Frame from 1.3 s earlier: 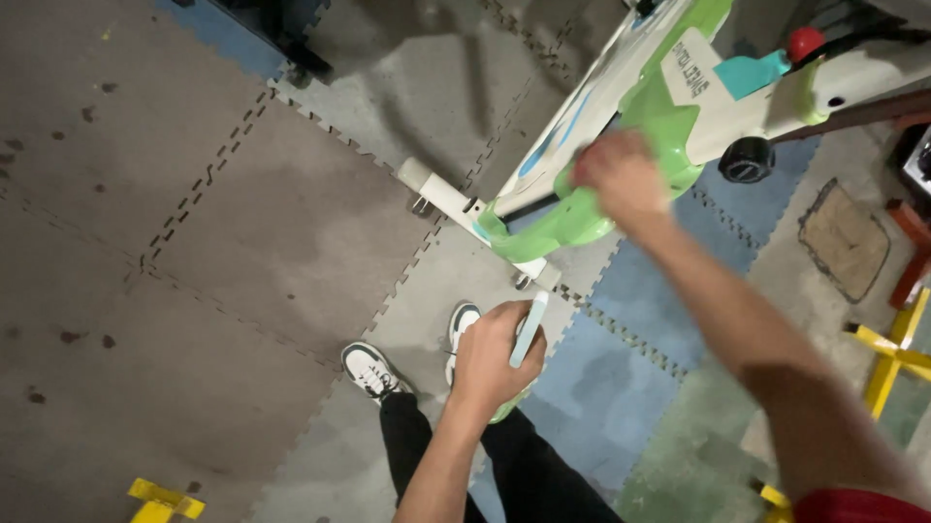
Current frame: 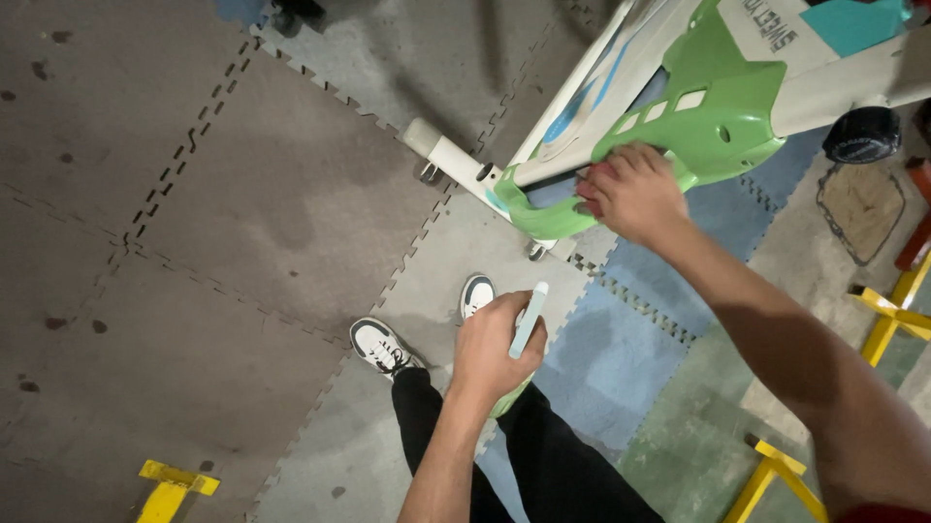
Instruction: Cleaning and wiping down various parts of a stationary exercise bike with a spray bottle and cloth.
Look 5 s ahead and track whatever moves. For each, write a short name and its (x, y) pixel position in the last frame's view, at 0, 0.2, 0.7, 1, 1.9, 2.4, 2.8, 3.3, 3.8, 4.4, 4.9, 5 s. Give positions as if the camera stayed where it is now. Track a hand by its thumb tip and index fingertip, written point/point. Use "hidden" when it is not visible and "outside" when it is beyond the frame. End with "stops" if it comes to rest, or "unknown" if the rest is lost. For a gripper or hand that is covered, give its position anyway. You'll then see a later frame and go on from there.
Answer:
green spray bottle: (518, 356) (517, 360) (488, 374) (496, 367) (515, 345) (506, 344) (502, 350) (494, 346) (474, 343) (457, 354) (466, 344) (476, 330)
red cleaning cloth: (594, 186) (619, 191) hidden hidden (606, 193) (575, 208) (575, 217) (538, 222) (531, 177) (498, 207) (502, 220) (503, 215)
left hand: (540, 328)/(532, 300) (538, 332)/(531, 306) (503, 343)/(495, 319) (512, 338)/(505, 319) (527, 314)/(521, 293) (515, 311)/(507, 297) (510, 317)/(501, 306) (499, 312)/(490, 297) (476, 314)/(467, 303) (457, 324)/(449, 310) (462, 307)/(456, 297) (472, 291)/(470, 287)
right hand: (589, 200)/(596, 174) (609, 208)/(613, 180) (521, 237)/(517, 215) (557, 228)/(574, 194) (575, 222)/(590, 216) (576, 214)/(580, 212) (551, 250)/(543, 227) (529, 253)/(526, 238) (517, 215)/(510, 195) (500, 217)/(507, 193) (521, 224)/(520, 208) (522, 227)/(518, 211)

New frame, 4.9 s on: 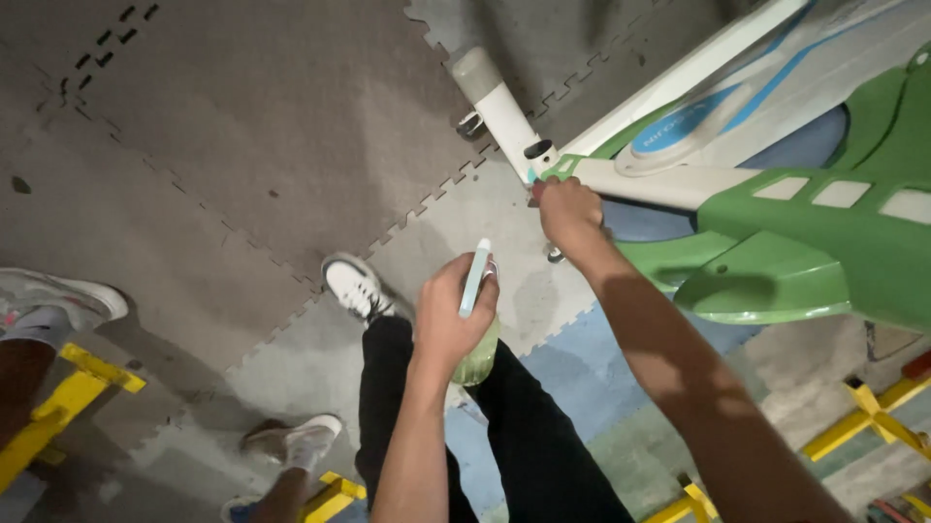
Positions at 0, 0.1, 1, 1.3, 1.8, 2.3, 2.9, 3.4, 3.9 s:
green spray bottle: (474, 320) (485, 305) (527, 257) (534, 237) (536, 221) (543, 215) (494, 225) (468, 256) (507, 332)
red cleaning cloth: (541, 189) (550, 186) (571, 148) (547, 121) (561, 166) (567, 174) (545, 147) (489, 178) (496, 182)
left hand: (491, 278)/(485, 261) (503, 262)/(498, 254) (540, 223)/(535, 220) (548, 204)/(544, 194) (549, 197)/(545, 184) (557, 192)/(551, 172) (502, 196)/(493, 176) (478, 227)/(468, 203) (548, 262)/(532, 220)
right hand: (560, 204)/(565, 187) (563, 209)/(566, 190) (575, 163)/(582, 138) (555, 150)/(554, 106) (533, 175)/(561, 140) (543, 191)/(553, 159) (533, 175)/(524, 135) (506, 205)/(500, 161) (510, 224)/(496, 182)

